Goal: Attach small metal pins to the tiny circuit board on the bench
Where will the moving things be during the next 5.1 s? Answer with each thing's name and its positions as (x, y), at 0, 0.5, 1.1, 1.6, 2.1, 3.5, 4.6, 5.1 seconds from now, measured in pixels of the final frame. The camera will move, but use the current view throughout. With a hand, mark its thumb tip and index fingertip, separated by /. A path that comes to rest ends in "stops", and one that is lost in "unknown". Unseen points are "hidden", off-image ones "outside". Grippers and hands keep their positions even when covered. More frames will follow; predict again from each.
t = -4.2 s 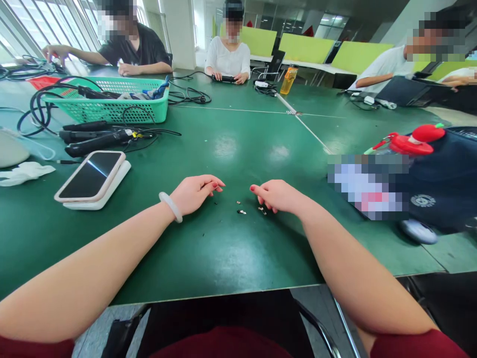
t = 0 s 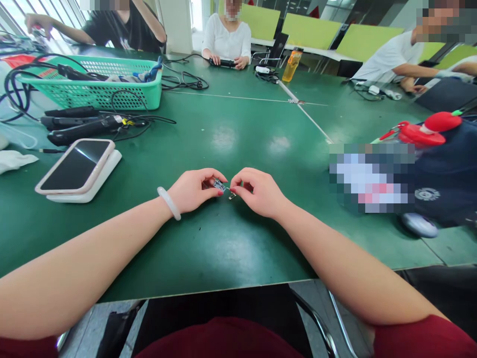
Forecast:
tiny circuit board: (219, 185) (220, 188) (219, 190) (223, 189) (220, 187) (220, 191) (221, 195) (219, 181)
left hand: (224, 192)/(225, 184) (226, 197)/(224, 188) (225, 197)/(221, 190) (227, 198)/(222, 186) (225, 195)/(221, 186) (226, 199)/(221, 191) (229, 204)/(222, 194) (226, 187)/(220, 179)
right hand: (234, 188)/(234, 193) (227, 192)/(225, 195) (227, 193)/(225, 195) (235, 183)/(233, 184) (236, 192)/(235, 194) (234, 185)/(231, 190) (225, 194)/(227, 193) (231, 183)/(230, 187)

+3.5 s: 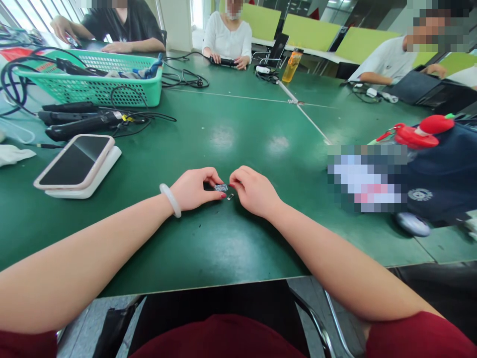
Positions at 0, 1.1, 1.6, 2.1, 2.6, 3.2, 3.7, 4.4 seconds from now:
tiny circuit board: (221, 188) (221, 192) (220, 178) (217, 176) (220, 180) (221, 182) (218, 177) (220, 184)
left hand: (226, 196)/(221, 188) (229, 201)/(223, 192) (226, 185)/(220, 176) (223, 183)/(217, 174) (228, 189)/(219, 181) (229, 191)/(219, 182) (226, 185)/(218, 177) (227, 193)/(220, 184)
right hand: (234, 182)/(232, 187) (226, 191)/(228, 191) (232, 180)/(231, 185) (218, 200)/(214, 201) (228, 182)/(226, 183) (229, 183)/(227, 186) (232, 195)/(229, 194) (236, 192)/(235, 195)

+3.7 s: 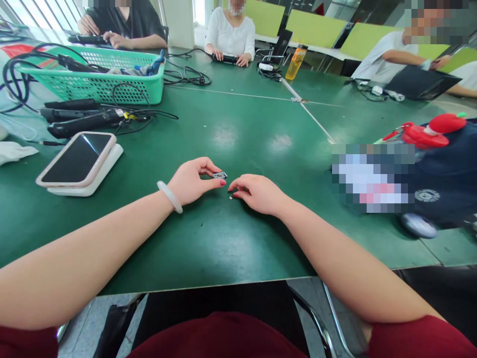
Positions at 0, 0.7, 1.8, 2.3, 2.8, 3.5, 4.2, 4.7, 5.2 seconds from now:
tiny circuit board: (220, 175) (222, 182) (224, 188) (223, 188) (225, 184) (224, 183) hidden hidden hidden
small metal pin: (230, 198) (232, 192) (229, 186) hidden hidden hidden hidden hidden hidden
left hand: (228, 183)/(220, 175) (229, 191)/(222, 182) (231, 198)/(224, 188) (231, 198)/(224, 188) (229, 193)/(226, 183) (231, 189)/(232, 182) (159, 152)/(151, 154) unknown
right hand: (234, 193)/(230, 192) (238, 190)/(237, 193) (233, 183)/(230, 188) (232, 185)/(228, 190) (235, 181)/(232, 185) (221, 191)/(231, 191) (238, 178)/(243, 188) (239, 178)/(242, 186) (240, 178)/(240, 185)

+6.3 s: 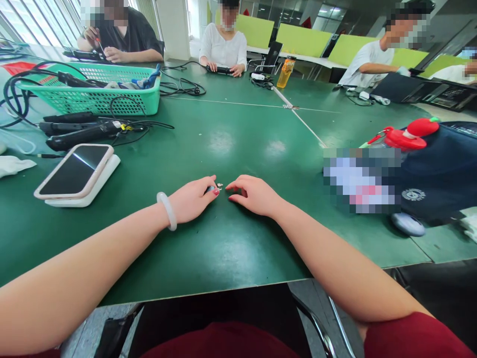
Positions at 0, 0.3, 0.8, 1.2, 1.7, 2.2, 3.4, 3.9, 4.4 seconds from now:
tiny circuit board: (212, 188) (218, 189) (212, 183) (215, 187) (220, 187) (223, 190) (214, 186) (210, 186) (213, 191)
left hand: (218, 190)/(216, 195) (225, 190)/(222, 196) (217, 183)/(221, 182) (219, 192)/(223, 183) (221, 197)/(226, 182) (224, 197)/(230, 183) (215, 193)/(221, 183) (212, 191)/(217, 185) (221, 198)/(214, 189)
right hand: (229, 197)/(225, 192) (228, 200)/(226, 193) (230, 199)/(229, 196) (230, 191)/(227, 194) (227, 189)/(225, 192) (226, 187)/(226, 193) (227, 185)/(226, 191) (222, 192)/(223, 194) (219, 190)/(218, 193)

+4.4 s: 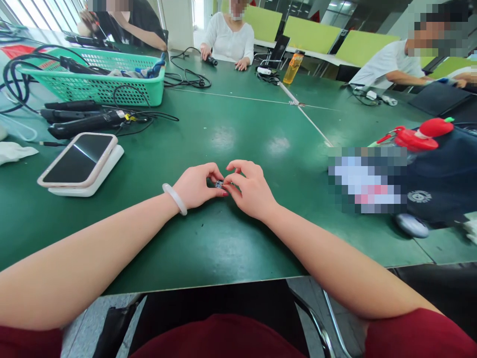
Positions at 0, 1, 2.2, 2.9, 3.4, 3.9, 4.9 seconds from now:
tiny circuit board: (219, 185) (219, 173) (223, 187) (224, 189) (215, 178) (217, 182) (222, 178)
left hand: (228, 193)/(220, 183) (226, 181)/(216, 172) (228, 195)/(224, 187) (231, 196)/(223, 187) (219, 184)/(213, 177) (219, 187)/(215, 180) (231, 186)/(216, 178)
right hand: (226, 185)/(225, 187) (249, 199)/(251, 195) (227, 189)/(229, 192) (228, 187)/(230, 186) (226, 195)/(224, 192) (228, 192)/(227, 195) (234, 183)/(219, 173)

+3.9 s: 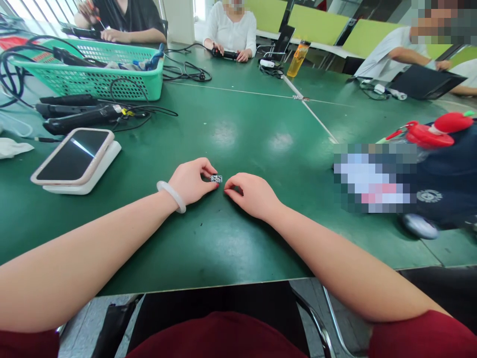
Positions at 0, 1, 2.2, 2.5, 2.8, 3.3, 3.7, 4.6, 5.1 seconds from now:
tiny circuit board: (216, 179) (221, 175) (225, 182) (225, 183) (225, 183) (225, 186) (225, 182) stops
small metal pin: hidden hidden (231, 191) (231, 191) (232, 180) (229, 184) hidden hidden hidden
left hand: (219, 184)/(214, 177) (231, 184)/(215, 176) (229, 192)/(222, 181) (229, 193)/(221, 181) (229, 193)/(219, 182) (230, 195)/(220, 184) (231, 192)/(221, 181) (230, 187)/(218, 176) (232, 190)/(219, 180)
right hand: (228, 190)/(227, 193) (234, 181)/(218, 170) (237, 187)/(236, 189) (237, 186)/(237, 191) (240, 175)/(236, 180) (233, 180)/(230, 187) (235, 182)/(235, 181) (235, 182)/(231, 183) (233, 183)/(231, 182)

